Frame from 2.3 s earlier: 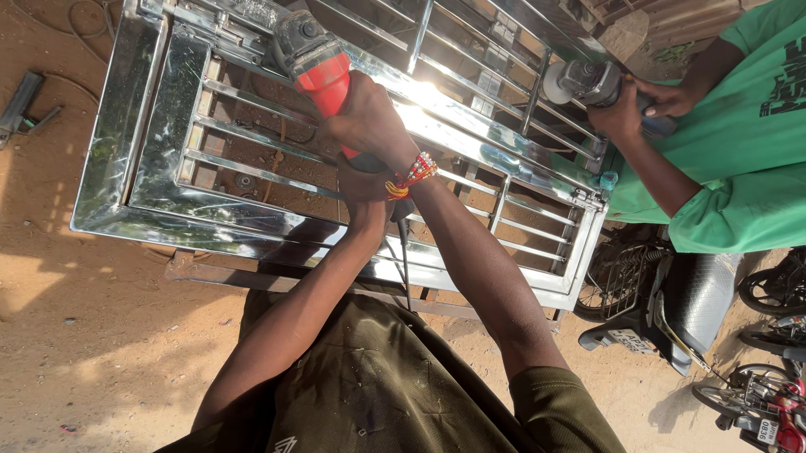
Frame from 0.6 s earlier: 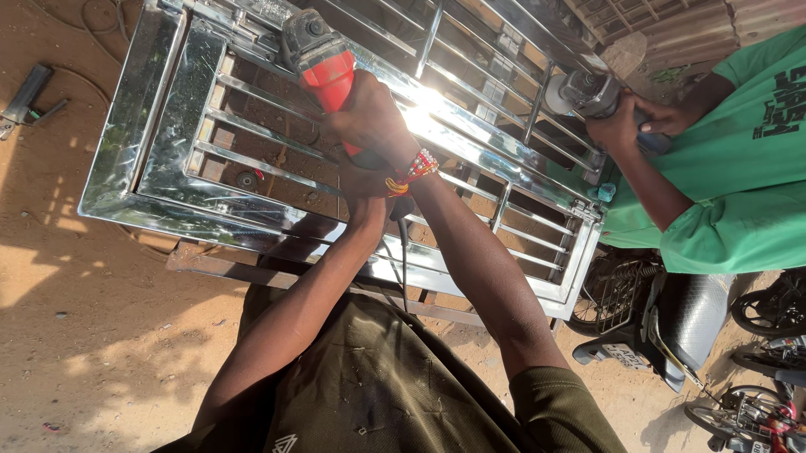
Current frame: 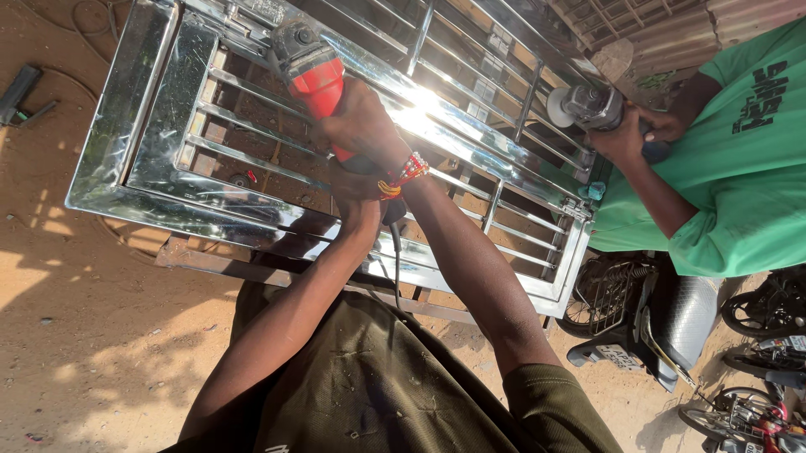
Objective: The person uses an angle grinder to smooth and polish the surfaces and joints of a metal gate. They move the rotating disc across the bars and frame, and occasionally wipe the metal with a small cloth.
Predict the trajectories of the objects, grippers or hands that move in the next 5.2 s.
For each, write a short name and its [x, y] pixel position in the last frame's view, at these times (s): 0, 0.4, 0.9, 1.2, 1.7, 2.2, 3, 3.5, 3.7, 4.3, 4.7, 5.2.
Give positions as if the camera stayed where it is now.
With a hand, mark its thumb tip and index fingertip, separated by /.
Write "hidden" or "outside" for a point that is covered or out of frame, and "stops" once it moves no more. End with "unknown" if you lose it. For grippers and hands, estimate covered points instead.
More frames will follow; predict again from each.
red and black angle grinder: [321, 91] [348, 104] [326, 90] [323, 86] [328, 88] [395, 123] [429, 162] [365, 127] [366, 110] [437, 209] [456, 201] [433, 179]
left hand: [388, 156]/[358, 144] [406, 159]/[380, 149] [390, 157]/[370, 149] [385, 155]/[368, 148] [383, 159]/[367, 146] [426, 198]/[394, 178] [447, 260]/[427, 235] [419, 223]/[388, 184] [413, 214]/[378, 175] [433, 295]/[414, 261] [457, 284]/[436, 243] [456, 251]/[423, 215]
right hand: [322, 138]/[332, 114] [338, 143]/[341, 110] [322, 132]/[338, 119] [321, 130]/[342, 106] [328, 135]/[339, 123] [382, 146]/[382, 135] [408, 187]/[416, 159] [339, 155]/[365, 133] [342, 146]/[348, 118] [413, 225]/[424, 210] [444, 217]/[442, 202] [420, 200]/[417, 187]

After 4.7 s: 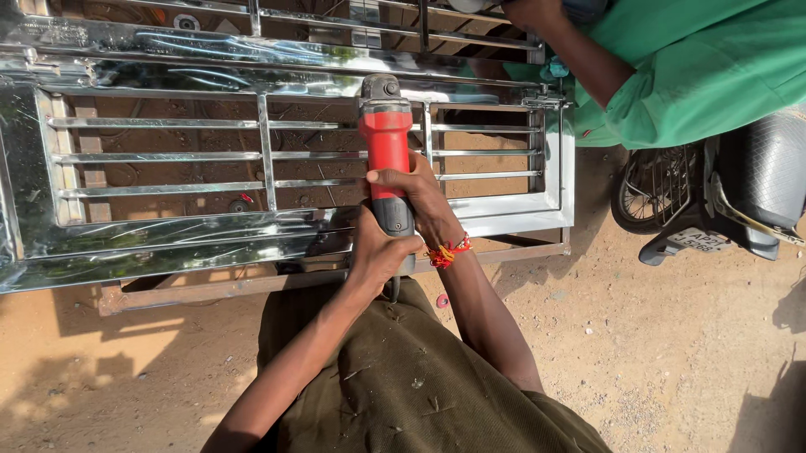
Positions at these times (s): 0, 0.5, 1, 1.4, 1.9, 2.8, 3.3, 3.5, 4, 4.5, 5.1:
red and black angle grinder: [388, 154] [359, 140] [361, 138] [352, 141] [356, 133] [433, 204] [577, 321] [615, 360] [637, 373] [639, 359] [642, 330]
small teal polishing block: [558, 68] [558, 68] [558, 68] [558, 68] [558, 68] hidden hidden hidden hidden hidden [613, 158]
left hand: [422, 238]/[392, 204] [410, 205]/[371, 179] [409, 212]/[377, 189] [401, 213]/[370, 187] [397, 208]/[382, 195] [455, 298]/[414, 255] [543, 211]/[540, 204] [596, 139]/[604, 121] [635, 86]/[636, 48] [632, 92]/[622, 66] [610, 178]/[638, 161]
right hand: [371, 177]/[375, 160] [349, 167]/[350, 154] [351, 174]/[353, 154] [341, 179]/[342, 158] [345, 159]/[347, 141] [418, 238]/[418, 212] [571, 330]/[570, 296] [608, 365]/[613, 338] [639, 372]/[639, 352] [639, 360]/[637, 340] [642, 332]/[637, 310]

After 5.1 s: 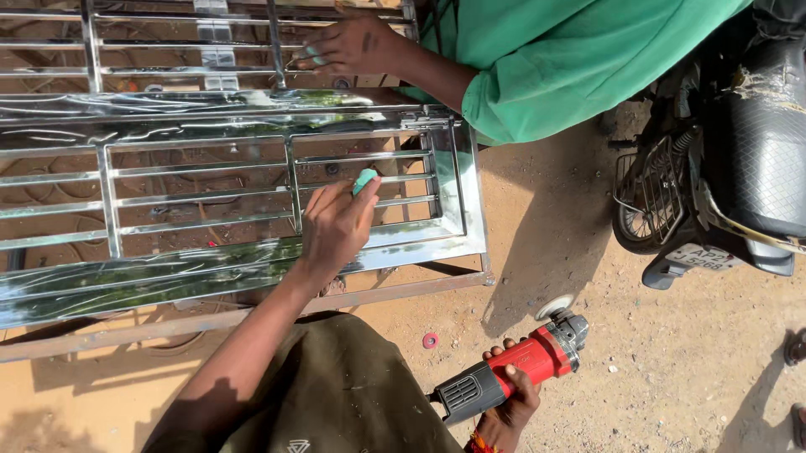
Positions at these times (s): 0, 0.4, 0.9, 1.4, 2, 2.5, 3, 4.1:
red and black angle grinder: [523, 365] [505, 352] [451, 383] [444, 386] [447, 359] [446, 353] [445, 356] [454, 370]
small teal polishing block: [365, 181] [149, 175] [86, 146] [88, 164] [119, 157] [99, 164] [125, 163] [327, 110]
left hand: [369, 202]/[377, 180] [173, 178]/[147, 152] [100, 150]/[77, 153] [110, 168]/[92, 148] [137, 163]/[128, 141] [119, 167]/[107, 145] [141, 164]/[134, 144] [337, 106]/[328, 96]
right hand: [512, 367]/[524, 340] [492, 357]/[501, 328] [436, 388]/[459, 354] [426, 390]/[452, 356] [428, 365]/[458, 331] [430, 361]/[441, 333] [433, 363]/[445, 332] [438, 376]/[462, 345]

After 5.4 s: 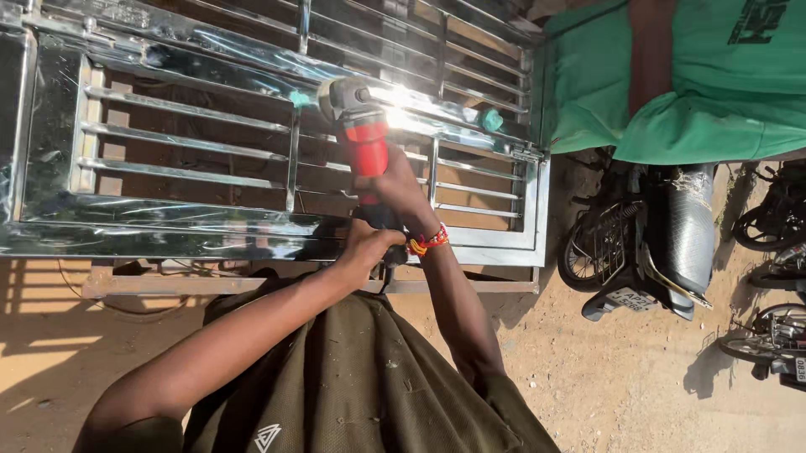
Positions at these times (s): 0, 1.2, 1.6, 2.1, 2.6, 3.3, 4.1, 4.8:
red and black angle grinder: [369, 154] [350, 146] [345, 144] [350, 141] [352, 144] [354, 155] [355, 149] [353, 171]
left hand: [401, 240]/[395, 230] [376, 222]/[386, 217] [370, 215]/[385, 212] [376, 216]/[386, 216] [387, 222]/[383, 226] [390, 230]/[392, 224] [413, 218]/[398, 201] [418, 230]/[391, 219]
right hand: [355, 183]/[355, 154] [333, 175]/[349, 144] [331, 175]/[348, 143] [336, 170]/[348, 148] [336, 177]/[345, 149] [338, 187]/[349, 160] [335, 178]/[348, 150] [342, 200]/[348, 165]

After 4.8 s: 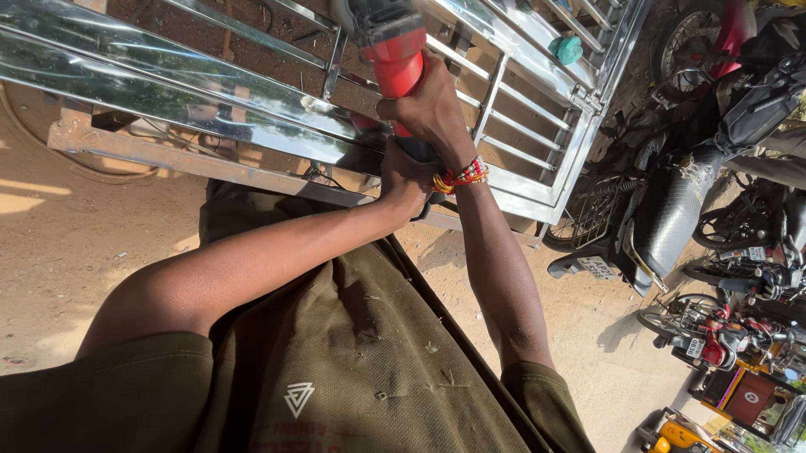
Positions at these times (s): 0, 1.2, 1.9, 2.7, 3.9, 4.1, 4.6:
red and black angle grinder: [399, 72] [370, 109] [380, 85] [410, 46] [396, 18] [405, 10] [399, 7]
left hand: [453, 165]/[421, 143] [443, 188]/[410, 160] [435, 174]/[411, 141] [450, 144]/[441, 121] [421, 128]/[420, 118] [408, 120]/[409, 101] [410, 120]/[409, 105]
right hand: [383, 107]/[397, 63] [357, 148]/[369, 92] [362, 128]/[380, 80] [393, 78]/[407, 35] [376, 42]/[402, 11] [380, 34]/[402, 14] [390, 28]/[407, 13]

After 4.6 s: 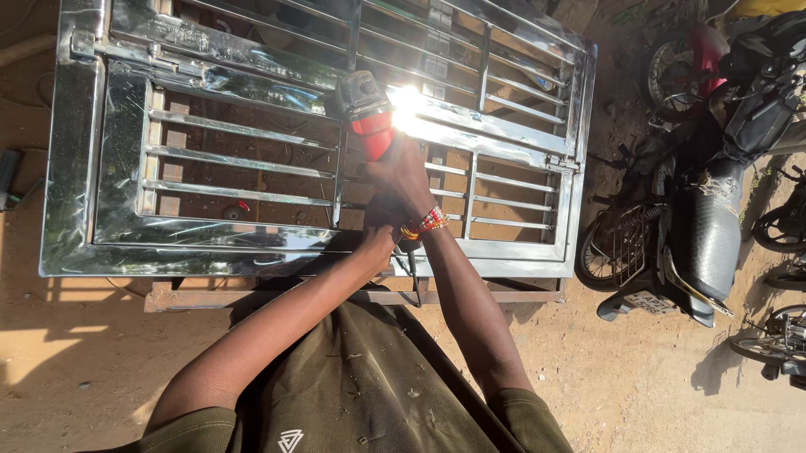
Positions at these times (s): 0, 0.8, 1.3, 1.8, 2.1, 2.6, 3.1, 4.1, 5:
red and black angle grinder: [375, 138] [378, 136] [377, 138] [379, 134] [375, 134] [377, 143] [376, 153] [390, 148] [326, 128]
left hand: [406, 212]/[403, 200] [412, 208]/[411, 198] [415, 210]/[414, 201] [415, 211]/[414, 204] [416, 211]/[417, 204] [422, 214]/[421, 207] [419, 219]/[420, 209] [418, 220]/[412, 219] [381, 194]/[381, 185]
right hand: [368, 160]/[379, 146] [369, 165]/[382, 153] [368, 166]/[377, 151] [367, 164]/[377, 143] [360, 165]/[371, 141] [366, 167]/[385, 141] [362, 182]/[366, 145] [371, 172]/[380, 155] [319, 165]/[329, 153]

